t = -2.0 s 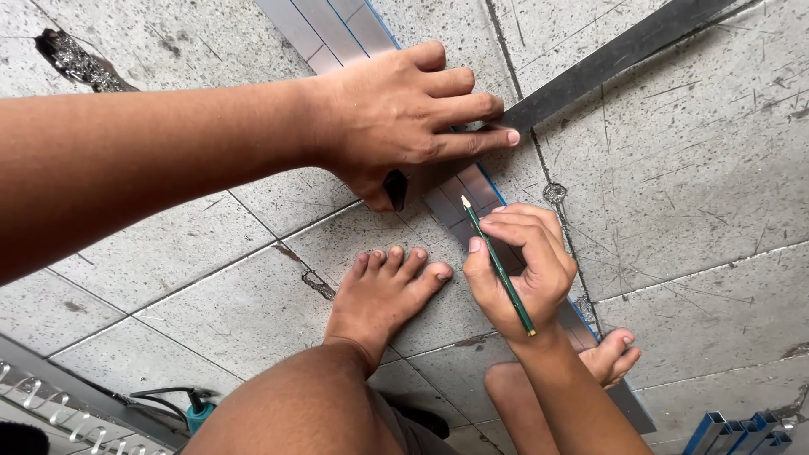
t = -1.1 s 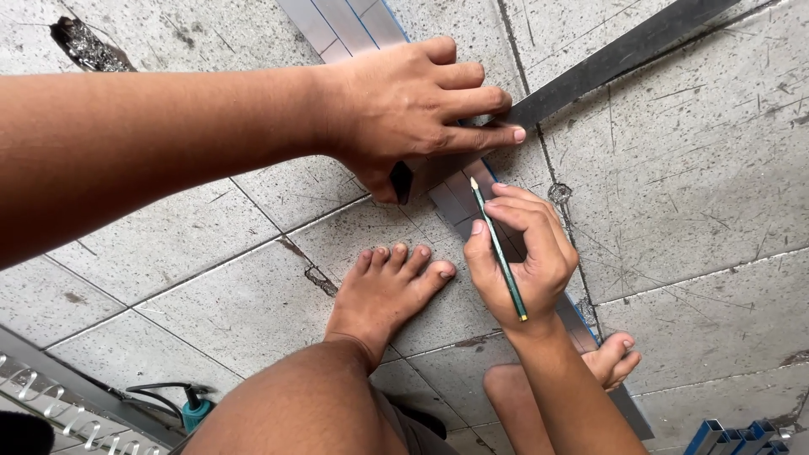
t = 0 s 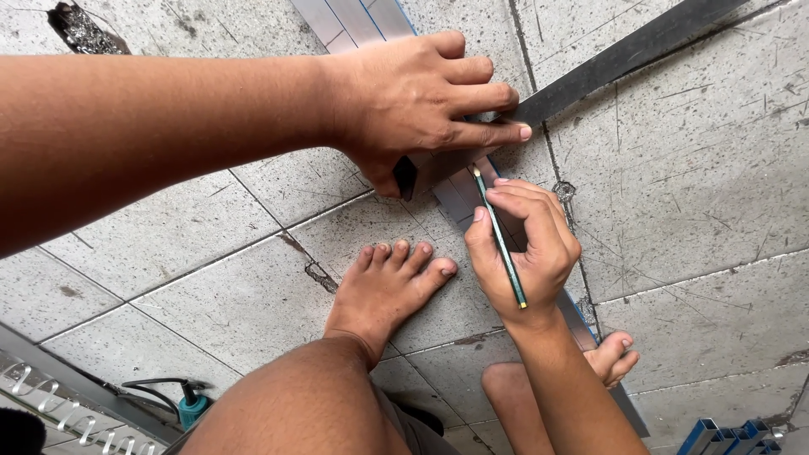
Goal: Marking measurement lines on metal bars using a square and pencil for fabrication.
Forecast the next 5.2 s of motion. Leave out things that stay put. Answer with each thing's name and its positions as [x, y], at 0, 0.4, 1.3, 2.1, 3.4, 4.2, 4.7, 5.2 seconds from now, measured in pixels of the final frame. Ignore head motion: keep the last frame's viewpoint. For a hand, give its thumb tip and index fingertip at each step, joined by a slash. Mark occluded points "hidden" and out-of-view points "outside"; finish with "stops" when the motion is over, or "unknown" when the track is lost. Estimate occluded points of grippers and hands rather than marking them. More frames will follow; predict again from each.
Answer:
steel try square: [555, 96] [551, 86] [537, 50] [540, 71] [547, 68] [540, 57] [546, 49] [539, 40]
green pencil: [499, 238] [466, 244] [515, 241] [485, 220] [485, 212] [486, 202] [484, 199] [470, 223]
left hand: [389, 196]/[530, 126] [390, 194]/[529, 116] [377, 154]/[513, 81] [389, 173]/[517, 98] [390, 178]/[522, 99] [391, 159]/[520, 84] [396, 154]/[526, 78] [386, 153]/[518, 70]
right hand: [482, 215]/[491, 196] [449, 219]/[451, 204] [498, 218]/[504, 200] [469, 199]/[474, 179] [469, 189]/[473, 173] [472, 181]/[476, 162] [467, 176]/[471, 158] [455, 201]/[459, 186]

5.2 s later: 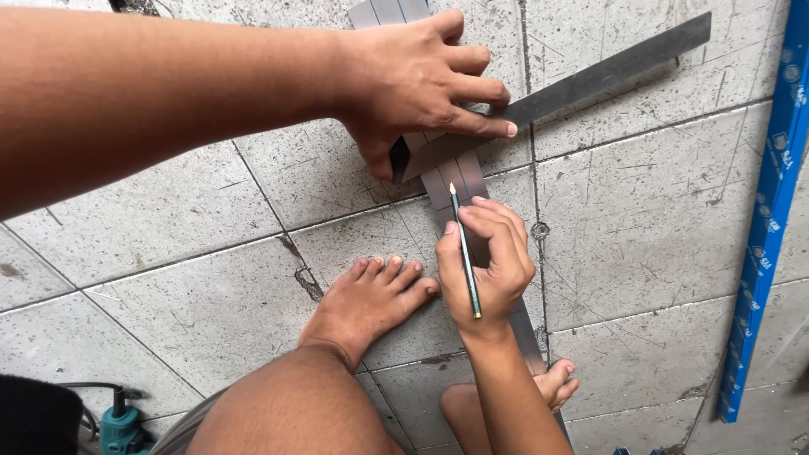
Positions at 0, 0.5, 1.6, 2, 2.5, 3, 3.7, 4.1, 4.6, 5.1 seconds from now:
steel try square: [533, 107] [528, 82] [523, 88] [521, 85] [528, 82] [524, 80] [519, 57] stops
green pencil: [465, 252] [479, 247] [466, 219] [460, 210] [462, 206] [433, 244] [468, 237] [474, 220] [469, 215] [459, 196]
left hand: [379, 178]/[514, 127] [376, 150]/[505, 103] [365, 159]/[502, 110] [364, 156]/[498, 108] [365, 153]/[506, 106] [366, 149]/[504, 100] [364, 135]/[503, 81] [367, 137]/[501, 79] [363, 128]/[505, 81] [362, 127]/[503, 84]
right hand: [452, 230]/[460, 217] [467, 226]/[475, 211] [453, 198]/[460, 179] [447, 190]/[455, 170] [450, 183]/[457, 164] [416, 222]/[421, 207] [456, 215]/[462, 198] [460, 198]/[466, 181] [454, 193]/[460, 175] [446, 175]/[453, 156]

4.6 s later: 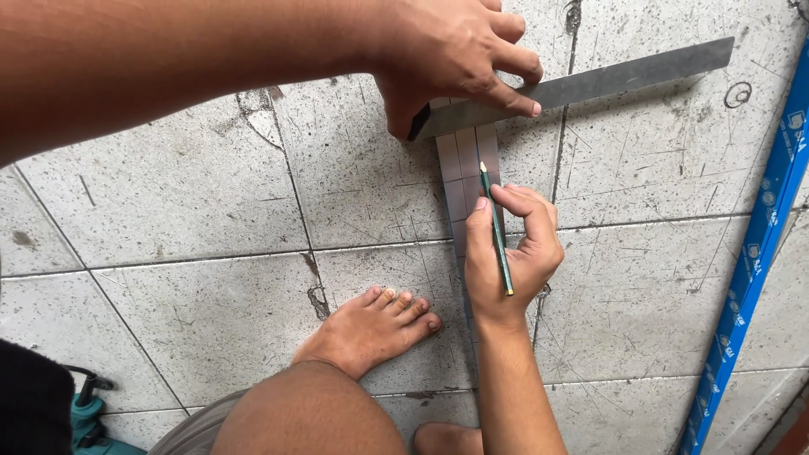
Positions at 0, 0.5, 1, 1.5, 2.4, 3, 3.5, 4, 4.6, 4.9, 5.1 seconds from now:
steel try square: [556, 94] [552, 97] [553, 105] [548, 98] [551, 99] [546, 98] [540, 83] [539, 57] hidden hidden hidden
green pencil: [497, 229] [490, 210] [490, 202] [486, 196] [486, 196] [481, 195] [456, 221] [615, 369] outside outside outside
left hand: [390, 137]/[533, 113] [390, 137]/[530, 116] [393, 139]/[529, 123] [389, 138]/[527, 117] [391, 134]/[529, 118] [385, 139]/[525, 118] [381, 128]/[520, 105] [398, 116]/[525, 40] [375, 355]/[413, 328] [386, 371]/[438, 350] [424, 361]/[429, 344]
right hand: [485, 206]/[493, 191] [479, 189]/[488, 172] [480, 180]/[488, 163] [477, 176]/[485, 158] [477, 174]/[486, 156] [473, 173]/[481, 156] [443, 200]/[447, 186] [594, 344]/[609, 327] outside outside outside

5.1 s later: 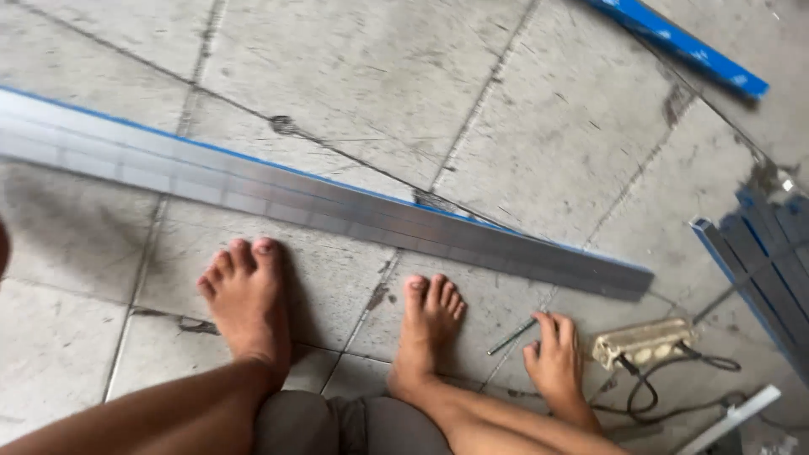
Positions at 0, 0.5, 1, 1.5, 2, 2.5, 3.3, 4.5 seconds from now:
marked silver metal bar: [247, 169] [310, 186] [313, 176] [371, 20] [287, 8] [299, 37] [299, 37] [266, 45]
metal bar with blue printed film: [619, 8] [619, 8] [619, 8] [619, 8] [619, 8] outside outside [281, 8]
left hand: [265, 268]/[260, 255] [252, 240]/[222, 243] [261, 241]/[231, 240] [247, 280]/[244, 250] [383, 303]/[396, 295] [380, 324]/[382, 322] [202, 300]/[189, 303] [196, 297]/[168, 301]
right hand: [539, 344]/[539, 316] [629, 302]/[642, 285] [637, 291]/[643, 276] [748, 201]/[775, 189] [735, 146]/[759, 138] [795, 103]/[792, 102] [725, 143]/[721, 87] [657, 92]/[675, 60]

